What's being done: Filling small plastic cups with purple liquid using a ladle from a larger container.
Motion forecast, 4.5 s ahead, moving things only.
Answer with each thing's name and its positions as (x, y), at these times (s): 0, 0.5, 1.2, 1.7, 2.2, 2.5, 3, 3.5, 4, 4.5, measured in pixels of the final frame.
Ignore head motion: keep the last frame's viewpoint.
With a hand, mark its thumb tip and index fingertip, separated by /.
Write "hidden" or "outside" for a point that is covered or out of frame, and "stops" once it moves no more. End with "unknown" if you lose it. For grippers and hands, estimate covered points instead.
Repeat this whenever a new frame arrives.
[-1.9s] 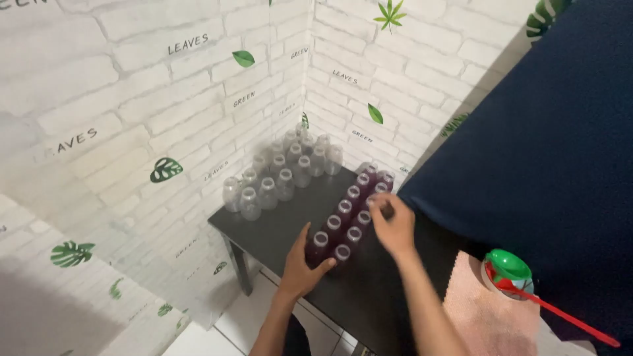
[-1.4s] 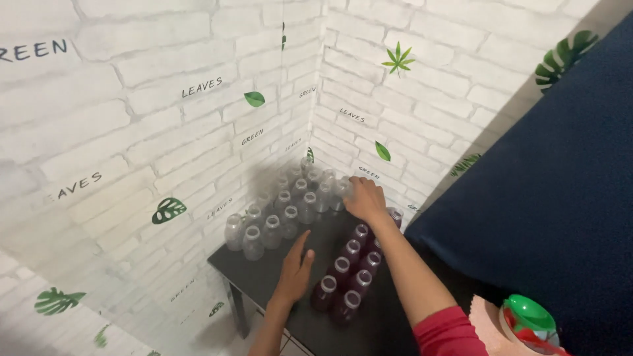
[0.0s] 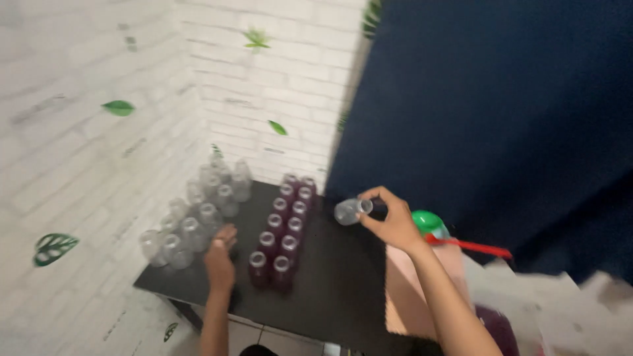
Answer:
small clear plastic bottle: (351, 211) (421, 276) (432, 298) (444, 312) (443, 313) (444, 317) (445, 320) stops
green plastic funnel: (426, 222) (426, 222) (426, 222) (456, 236) (481, 283) (462, 297) (452, 297) stops
red plastic ladle: (465, 245) (465, 245) (465, 245) (465, 245) (465, 245) (465, 245) (465, 245) (485, 265) (534, 278) (549, 352)
left hand: (216, 241)/(231, 229) (371, 283)/(359, 260) (427, 316)/(420, 285) (438, 330)/(433, 297) (439, 331)/(431, 298) (440, 334)/(434, 297) (441, 334)/(433, 313) stops
right hand: (359, 217)/(362, 199) (419, 280)/(421, 261) (456, 264)/(463, 258) (460, 253)/(461, 251) (493, 311)/(494, 301) (472, 325)/(472, 319) (500, 304)/(495, 296) (493, 254)/(491, 261) (556, 278)/(536, 277) (558, 342)/outside

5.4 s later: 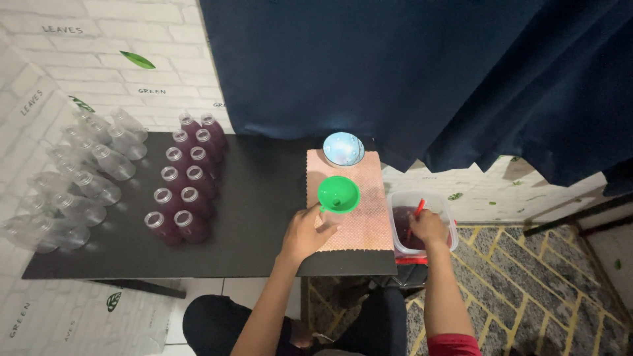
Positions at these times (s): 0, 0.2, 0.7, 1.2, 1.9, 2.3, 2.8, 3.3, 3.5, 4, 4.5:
red plastic ladle: (416, 215) (421, 212) (412, 214) (420, 215) (418, 211) (421, 214) (426, 233) (447, 239) (455, 235) (448, 210) (389, 206)
right hand: (410, 216)/(420, 222) (416, 209)/(425, 216) (404, 211)/(407, 226) (414, 213)/(423, 218) (422, 205)/(421, 210) (429, 212)/(426, 219) (434, 232)/(425, 239) (465, 242)/(456, 248) (476, 238)/(468, 245) (473, 211)/(462, 215) (413, 201)/(402, 208)

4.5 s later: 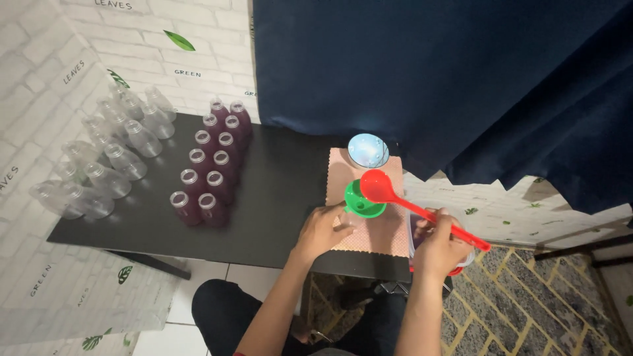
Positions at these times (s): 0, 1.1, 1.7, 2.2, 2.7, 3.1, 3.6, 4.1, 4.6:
red plastic ladle: (420, 212) (415, 218) (453, 225) (439, 223) (426, 218) (424, 220) (432, 218) (437, 225) (449, 236)
right hand: (441, 210)/(429, 216) (430, 223)/(423, 223) (479, 232)/(466, 238) (446, 221)/(441, 228) (426, 215)/(426, 224) (419, 217)/(420, 227) (435, 214)/(434, 224) (444, 224)/(439, 227) (458, 238)/(447, 242)

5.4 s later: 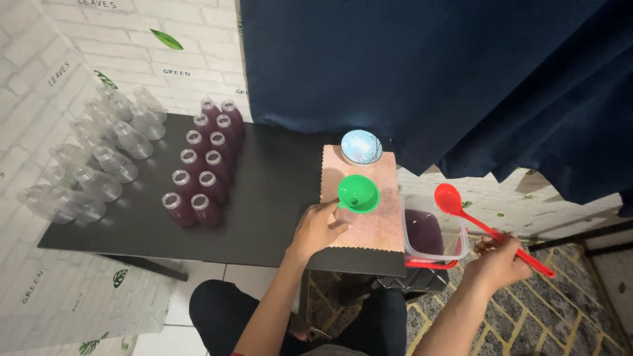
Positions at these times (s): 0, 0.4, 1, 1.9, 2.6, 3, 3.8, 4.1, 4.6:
red plastic ladle: (487, 229) (465, 209) (411, 207) (409, 207) (466, 215) (430, 214) (430, 217) (422, 218) (434, 219)
right hand: (508, 237)/(505, 239) (487, 211)/(474, 213) (433, 206)/(419, 208) (434, 212)/(422, 209) (487, 213)/(474, 219) (432, 209)/(433, 218) (429, 215)/(433, 224) (418, 214)/(419, 223) (432, 219)/(435, 226)

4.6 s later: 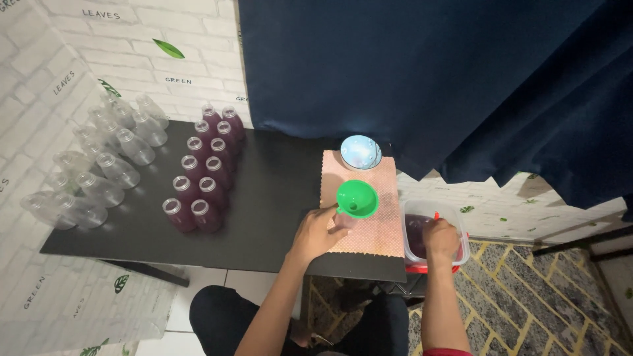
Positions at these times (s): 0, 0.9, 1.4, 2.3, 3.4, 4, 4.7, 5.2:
red plastic ladle: (434, 223) (422, 225) (435, 224) (436, 224) (433, 226) (441, 235) (465, 236) (479, 227)
right hand: (432, 223)/(435, 231) (420, 227)/(424, 232) (436, 216)/(436, 225) (438, 224)/(438, 232) (438, 225)/(435, 229) (448, 232)/(440, 240) (484, 241)/(472, 245) (499, 234)/(486, 234)

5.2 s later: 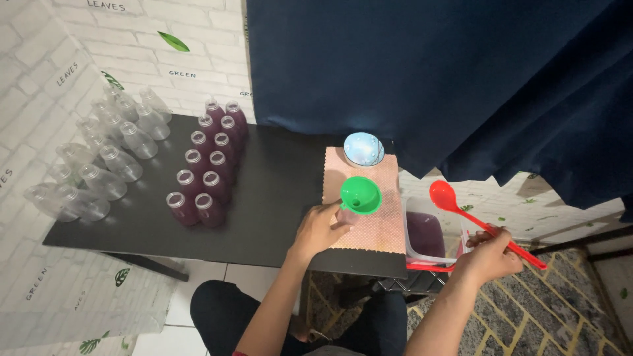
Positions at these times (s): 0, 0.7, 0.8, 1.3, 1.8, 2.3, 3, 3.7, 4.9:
red plastic ladle: (482, 224) (437, 204) (427, 203) (411, 204) (410, 206) (412, 208) (443, 223) (424, 217) (439, 219)
right hand: (502, 231)/(489, 231) (459, 202)/(445, 206) (450, 203)/(436, 206) (433, 203)/(421, 206) (433, 206)/(421, 208) (436, 212)/(426, 211) (456, 222)/(451, 226) (423, 215)/(424, 225) (447, 219)/(444, 224)

